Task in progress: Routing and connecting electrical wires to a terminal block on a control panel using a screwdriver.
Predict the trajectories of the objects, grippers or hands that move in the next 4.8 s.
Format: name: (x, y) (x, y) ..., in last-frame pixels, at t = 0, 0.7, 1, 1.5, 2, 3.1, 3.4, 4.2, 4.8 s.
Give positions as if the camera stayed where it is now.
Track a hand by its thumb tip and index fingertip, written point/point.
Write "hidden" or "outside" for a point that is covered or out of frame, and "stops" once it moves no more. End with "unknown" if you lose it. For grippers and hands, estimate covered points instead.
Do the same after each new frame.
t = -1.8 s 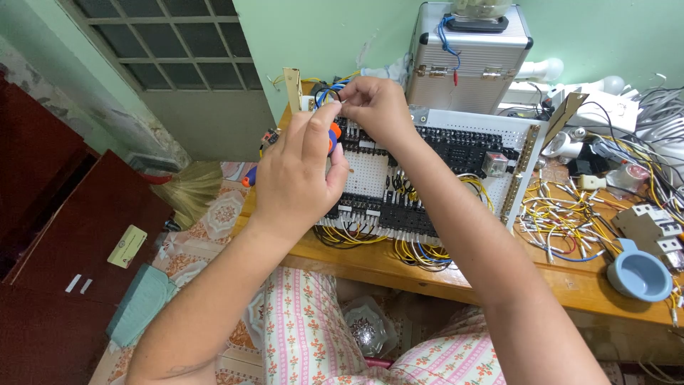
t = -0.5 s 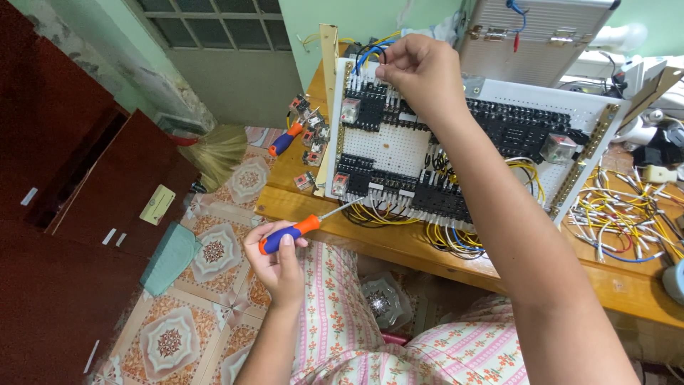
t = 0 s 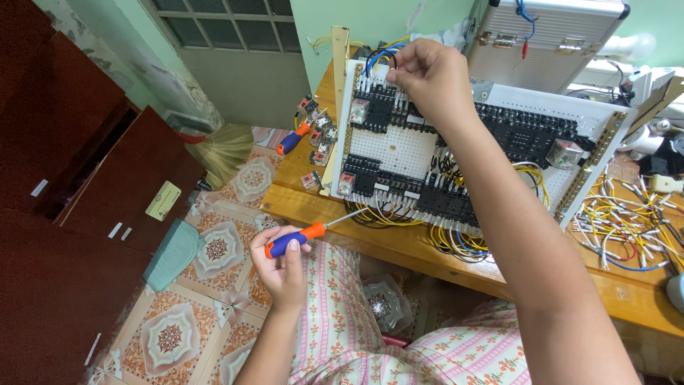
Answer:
blue and orange screwdriver: (310, 232) (314, 233) (315, 234) (317, 235) (308, 199) (361, 114) (366, 109) (390, 98) (387, 96)
left hand: (295, 244)/(278, 230) (297, 243)/(279, 229) (301, 243)/(281, 229) (302, 243)/(284, 229) (289, 212)/(257, 196) (363, 131)/(349, 108) (362, 124)/(350, 99) (380, 105)/(395, 69) (388, 82)/(377, 40)

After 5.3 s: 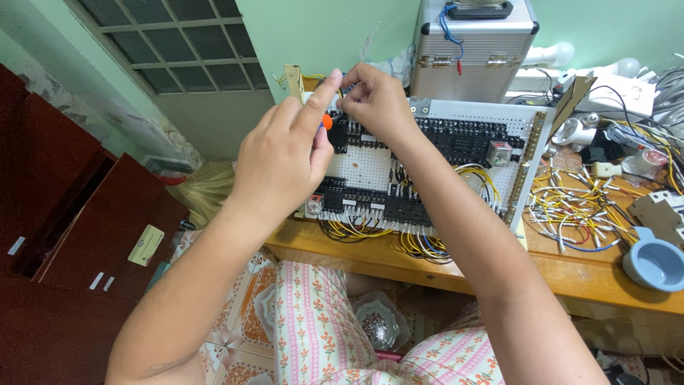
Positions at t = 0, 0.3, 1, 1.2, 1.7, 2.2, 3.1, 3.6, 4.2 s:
blue and orange screwdriver: (326, 122) (294, 153) (247, 200) (243, 202) (243, 196) (245, 197) (247, 197) stops
white jumper wire: hidden hidden hidden hidden (594, 203) (559, 190) (608, 140) (601, 165) (585, 167)
left hand: (316, 131)/(333, 74) (317, 149)/(349, 102) (252, 227)/(239, 204) (262, 214)/(247, 192) (259, 198)/(251, 185) (261, 201)/(255, 187) stops
right hand: (346, 105)/(345, 92) (350, 108)/(344, 89) (346, 109)/(345, 89) (354, 131)/(348, 109) (580, 237)/(592, 247) (587, 194)/(580, 195) (633, 174)/(635, 171) (607, 170)/(618, 161) (566, 185)/(572, 186)

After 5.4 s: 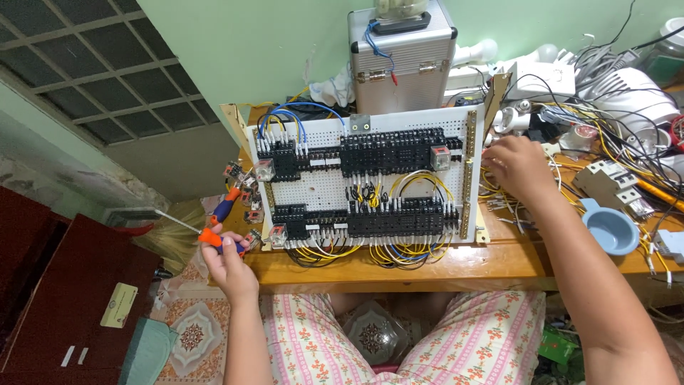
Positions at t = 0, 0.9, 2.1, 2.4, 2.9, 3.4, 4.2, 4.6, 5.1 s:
blue and orange screwdriver: (212, 237) (328, 291) (312, 302) (310, 297) (254, 249) (180, 173) (225, 179) (242, 185) (246, 177)
short black jumper wire: (487, 156) (358, 284) (345, 273) (360, 263) (345, 146) (266, 99) (271, 105) stops
left hand: (226, 238)/(219, 228) (350, 290)/(347, 287) (346, 295)/(339, 311) (340, 295)/(335, 300) (270, 266)/(248, 243) (174, 186)/(132, 183) (235, 187)/(207, 172) (244, 198)/(241, 172) (252, 194)/(224, 146)
right hand: (487, 162)/(485, 157) (379, 282)/(363, 285) (358, 295)/(351, 297) (346, 293)/(340, 287) (329, 166)/(333, 162) (266, 128)/(262, 116) (266, 139)/(260, 121) stops

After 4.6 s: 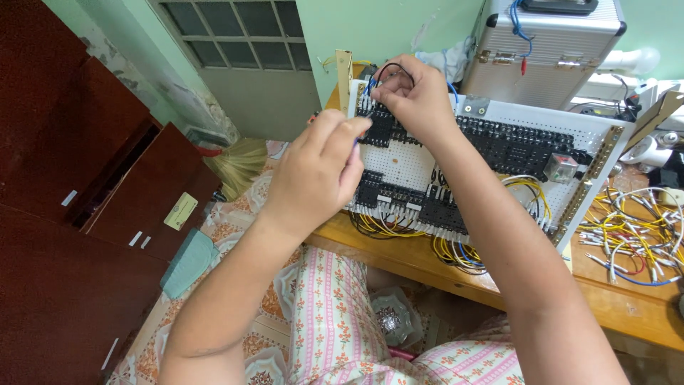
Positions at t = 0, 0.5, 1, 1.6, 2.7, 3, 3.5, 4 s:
left hand: (353, 149)/(364, 121) (358, 147)/(357, 89) (356, 124)/(333, 64) (360, 126)/(336, 69) (376, 128)/(355, 91) (356, 134)/(336, 71) (352, 140)/(333, 81) (354, 141)/(338, 84)

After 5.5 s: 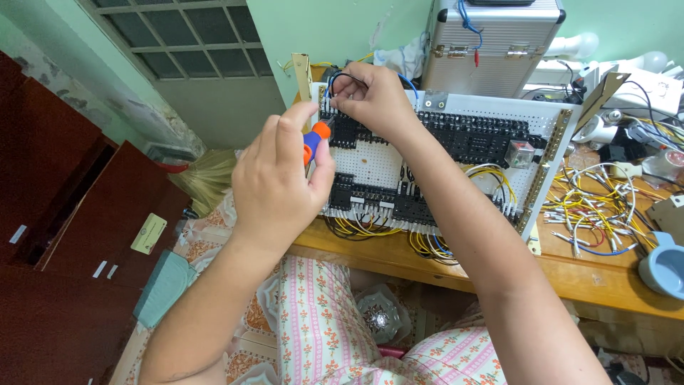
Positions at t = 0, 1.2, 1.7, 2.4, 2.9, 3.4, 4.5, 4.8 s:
blue and orange screwdriver: (318, 133) (313, 134) (315, 135) (317, 134) (352, 156) (363, 158) stops
short black jumper wire: (344, 74) (339, 76) (352, 81) (377, 73) (373, 77) (368, 82) (368, 82) (356, 82)
left hand: (318, 143)/(307, 101) (325, 138)/(300, 91) (312, 139)/(313, 105) (327, 155)/(305, 130) (359, 173)/(345, 150) (364, 174)/(363, 143) (372, 176)/(362, 110) (357, 175)/(359, 113)
right hand: (340, 103)/(338, 95) (334, 107)/(333, 95) (349, 90)/(346, 82) (399, 101)/(395, 89) (382, 108)/(385, 100) (378, 118)/(380, 104) (381, 114)/(372, 99) (378, 112)/(357, 86)

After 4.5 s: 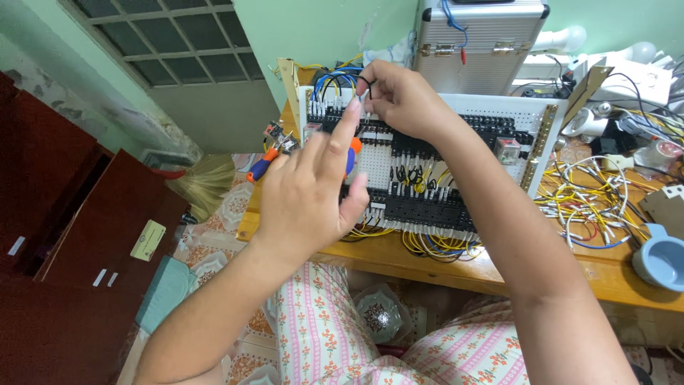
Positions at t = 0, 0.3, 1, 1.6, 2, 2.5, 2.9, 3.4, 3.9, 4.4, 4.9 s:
left hand: (362, 170)/(350, 103) (348, 169)/(346, 107) (356, 159)/(312, 107) (359, 153)/(317, 99) (352, 155)/(336, 101) (349, 165)/(323, 102) (347, 151)/(317, 108) (347, 153)/(315, 109) (349, 156)/(321, 112) (348, 155)/(337, 119) (352, 164)/(345, 125)
right hand: (373, 109)/(363, 94) (369, 107)/(348, 81) (365, 105)/(351, 84) (365, 109)/(346, 88) (366, 109)/(347, 86) (364, 110)/(346, 88) (363, 109)/(347, 86) (367, 110)/(352, 90) (367, 118)/(349, 87) (364, 116)/(361, 101) (363, 118)/(361, 105)

